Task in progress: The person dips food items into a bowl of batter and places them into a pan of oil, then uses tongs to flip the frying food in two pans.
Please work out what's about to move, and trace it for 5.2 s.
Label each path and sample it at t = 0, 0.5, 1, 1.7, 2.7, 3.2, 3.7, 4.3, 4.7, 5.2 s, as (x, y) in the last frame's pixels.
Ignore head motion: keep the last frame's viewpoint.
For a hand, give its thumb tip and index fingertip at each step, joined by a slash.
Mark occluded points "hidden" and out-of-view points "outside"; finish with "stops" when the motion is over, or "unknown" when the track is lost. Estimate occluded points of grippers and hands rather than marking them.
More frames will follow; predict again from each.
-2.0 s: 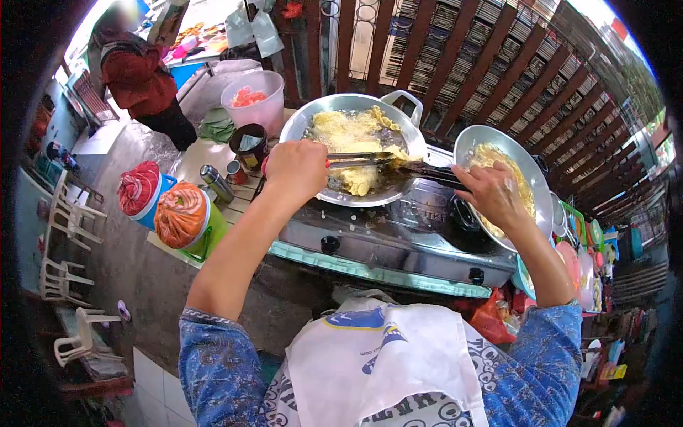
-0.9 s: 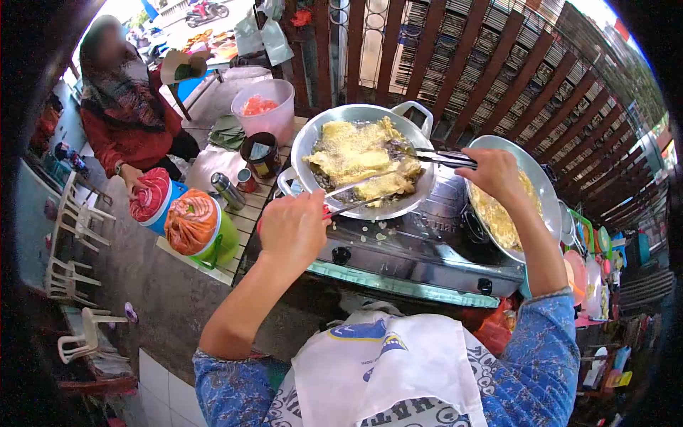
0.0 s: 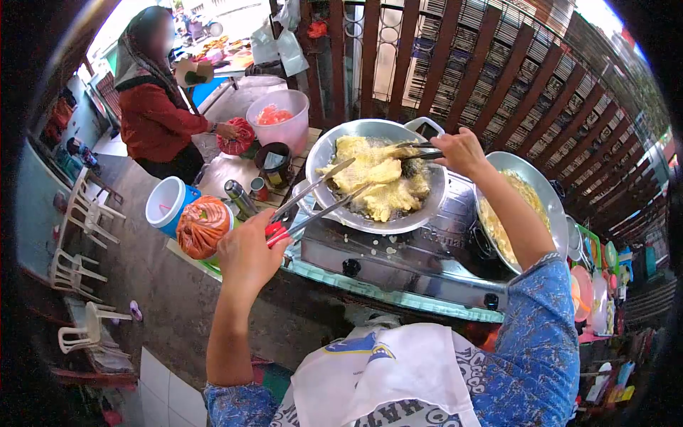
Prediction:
steel tongs with red handle: (309, 203) (305, 202) (285, 204) (327, 178) (488, 193) (479, 179) (467, 166) (328, 158) (324, 182) (324, 186)
black tongs: (425, 149) (452, 165) (380, 140) (442, 146) (433, 179) (429, 167) (420, 163) (451, 161) (446, 167) (452, 157)
small battered fritter: (406, 153) (420, 164) (349, 145) hidden hidden hidden hidden hidden hidden hidden
left hand: (286, 237)/(271, 210) (282, 235)/(266, 207) (271, 238)/(248, 213) (316, 232)/(301, 213) (475, 236)/(460, 215) (476, 213)/(463, 204) (465, 197)/(457, 194) (322, 193)/(324, 185) (320, 222)/(318, 208) (319, 226)/(315, 213)
right hand: (436, 161)/(441, 144) (465, 178)/(469, 160) (391, 150)/(401, 128) (464, 161)/(461, 170) (459, 216)/(444, 223) (453, 201)/(446, 217) (449, 179)/(435, 201) (474, 185)/(477, 153) (464, 176)/(451, 148) (468, 169)/(467, 149)

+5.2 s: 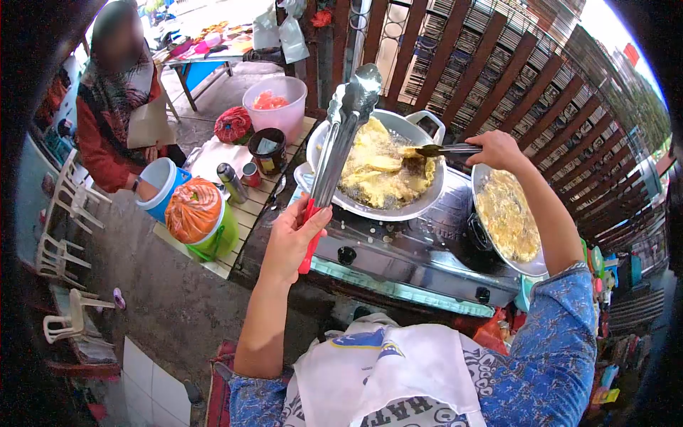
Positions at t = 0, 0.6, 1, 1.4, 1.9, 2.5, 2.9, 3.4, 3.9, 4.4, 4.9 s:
steel tongs with red handle: (333, 165) (325, 173) (334, 175) (335, 175) (340, 174) (328, 175) (324, 177) (303, 184) (312, 184) (322, 181) (333, 173)
black tongs: (454, 149) (452, 149) (449, 154) (448, 151) (443, 152) (448, 150) (419, 164) (430, 146) (430, 111) (432, 109) (442, 148)
golden battered fritter: (416, 156) (416, 156) (415, 153) (423, 153) (413, 155) (405, 147) hidden hidden hidden hidden hidden
oblong battered fritter: (384, 163) (384, 163) (384, 163) (384, 163) (384, 163) (384, 163) (384, 163) (382, 143) (395, 123) (403, 137) (403, 137)
left hand: (327, 206)/(320, 193) (319, 212)/(314, 202) (327, 215)/(323, 202) (331, 217)/(323, 204) (337, 216)/(329, 204) (324, 220)/(318, 204) (319, 224)/(314, 208) (301, 230)/(298, 213) (310, 233)/(305, 216) (318, 228)/(311, 212) (327, 223)/(323, 209)
right hand: (469, 162)/(469, 143) (477, 164)/(470, 133) (473, 157)/(459, 139) (470, 159)/(458, 138) (465, 156)/(469, 155) (465, 168)/(466, 143) (439, 180)/(433, 152) (453, 157)/(450, 135) (454, 112)/(450, 96) (451, 111)/(450, 99) (471, 161)/(465, 133)

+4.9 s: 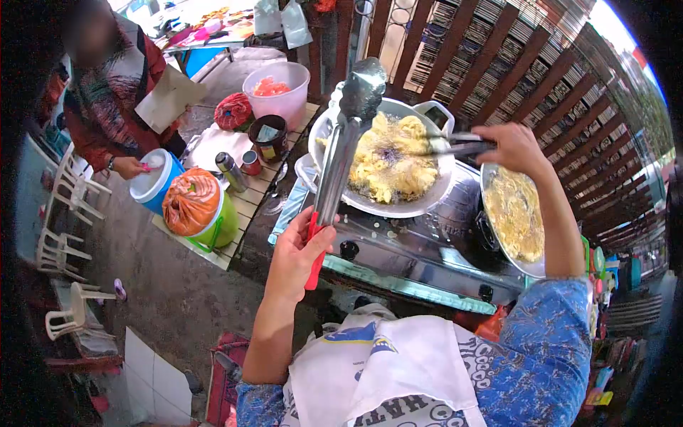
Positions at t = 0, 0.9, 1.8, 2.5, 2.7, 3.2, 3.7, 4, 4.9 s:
steel tongs with red handle: (337, 169) (310, 184) (320, 197) (332, 233) (324, 234) (278, 204) (271, 182) (248, 175) (238, 178)
black tongs: (454, 143) (461, 162) (445, 187) (464, 171) (460, 179) (415, 210) (400, 206) (398, 206) (450, 197)
left hand: (329, 224)/(325, 207) (303, 241)/(301, 220) (310, 257)/(308, 234) (334, 297)/(325, 266) (327, 300)/(319, 270) (274, 270)/(274, 240) (253, 242)/(264, 216) (234, 234)/(247, 211) (220, 232)/(236, 209)
right hand: (483, 159)/(478, 129) (482, 181)/(484, 156) (470, 206)/(467, 180) (489, 174)/(497, 177) (480, 195)/(488, 175) (422, 233)/(437, 216) (411, 227)/(423, 206) (403, 232)/(419, 200) (458, 216)/(476, 217)

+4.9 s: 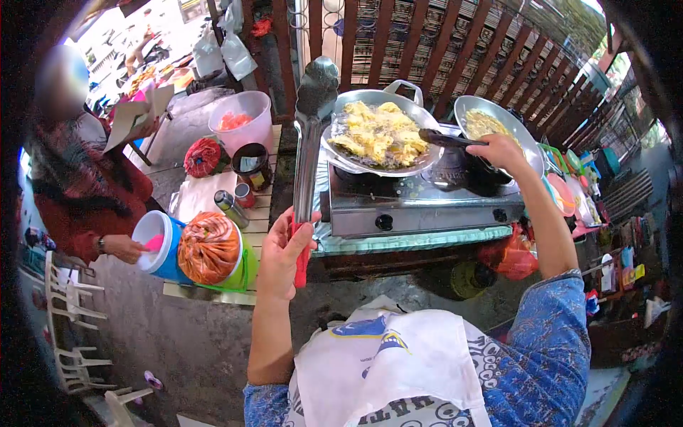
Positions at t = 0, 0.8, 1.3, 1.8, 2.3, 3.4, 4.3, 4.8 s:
steel tongs with red handle: (306, 169) (330, 162) (330, 159) (318, 163) (335, 161) (323, 163) (319, 167) (318, 164)
black tongs: (454, 141) (420, 152) (424, 145) (412, 147) (414, 135) (387, 125) (380, 111) (402, 143)
large battered fritter: (348, 145) (348, 145) (348, 145) (375, 148) (388, 149) (388, 149) hidden hidden
left hand: (309, 222)/(306, 202) (340, 212)/(331, 198) (342, 207)/(330, 194) (331, 213)/(321, 200) (337, 207)/(331, 196) (334, 211)/(323, 199) (328, 212)/(318, 200) (325, 208)/(318, 199)
right hand: (467, 150)/(476, 149) (441, 154)/(447, 156) (444, 157)/(444, 138) (434, 146)/(435, 148) (431, 141)/(434, 130) (407, 125)/(416, 133) (404, 112)/(401, 101) (429, 144)/(417, 122)

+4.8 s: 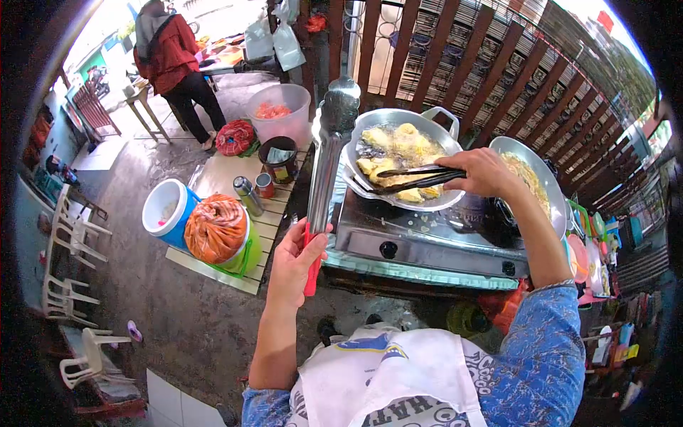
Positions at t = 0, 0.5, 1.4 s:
black tongs: (420, 177) (425, 144) (431, 138)
right hand: (448, 185)/(441, 159) (438, 162)/(442, 141) (442, 144)/(452, 139)

